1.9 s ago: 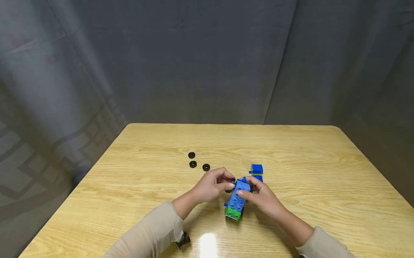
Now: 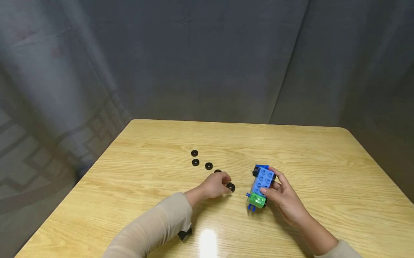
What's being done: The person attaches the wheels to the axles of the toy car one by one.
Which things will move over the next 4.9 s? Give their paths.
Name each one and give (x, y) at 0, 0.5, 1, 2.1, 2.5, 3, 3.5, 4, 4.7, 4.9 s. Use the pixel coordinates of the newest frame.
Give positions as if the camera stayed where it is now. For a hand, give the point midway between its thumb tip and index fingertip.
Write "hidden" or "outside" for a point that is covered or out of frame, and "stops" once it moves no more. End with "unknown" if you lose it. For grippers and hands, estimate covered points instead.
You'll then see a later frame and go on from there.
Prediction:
left hand: (234, 189) (234, 192) (232, 192) (229, 191) (233, 188) (240, 190) (243, 189) stops

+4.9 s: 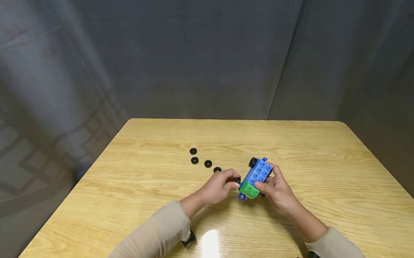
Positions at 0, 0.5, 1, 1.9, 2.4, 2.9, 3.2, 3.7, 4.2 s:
light blue toy car with green block: (255, 179) (250, 180) (252, 177) (255, 180) (255, 178) (257, 176) (261, 173) (267, 172) (283, 169)
black toy wheel: (253, 163) (248, 162) (251, 161) (255, 164) (260, 164) (270, 168) (273, 168) (280, 170) (296, 170)
black toy wheel: (237, 181) (237, 182) (236, 179) (239, 182) (239, 176) (243, 167) (249, 162) (257, 158) (277, 153)
left hand: (243, 185) (242, 185) (242, 182) (246, 186) (244, 180) (244, 169) (250, 164) (261, 162) (282, 157)
right hand: (261, 174) (257, 174) (259, 173) (266, 173) (275, 171) (278, 177) (281, 178) (286, 178) (302, 176)

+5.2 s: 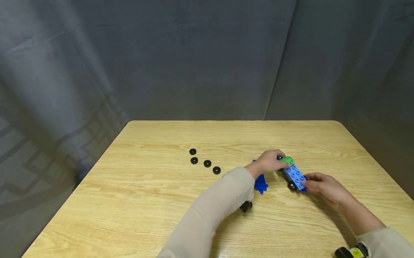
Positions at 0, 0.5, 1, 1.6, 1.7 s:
right hand: (307, 181) (310, 183) (309, 183) (313, 179) (315, 176)

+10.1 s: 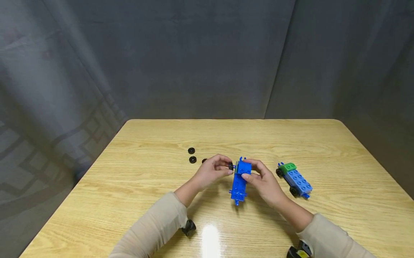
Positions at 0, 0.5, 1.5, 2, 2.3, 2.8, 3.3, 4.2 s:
dark blue toy car chassis: (240, 181) (239, 179) (239, 179) (239, 183) (238, 183) (237, 181) (237, 176) (240, 171)
black toy wheel: (230, 166) (230, 164) (229, 164) (229, 167) (231, 169) (229, 165) (227, 162) (232, 158)
left hand: (235, 168) (234, 166) (233, 166) (233, 171) (234, 172) (233, 168) (231, 165) (215, 158)
right hand: (246, 168) (244, 168) (245, 167) (244, 172) (243, 172) (242, 169) (239, 180) (244, 176)

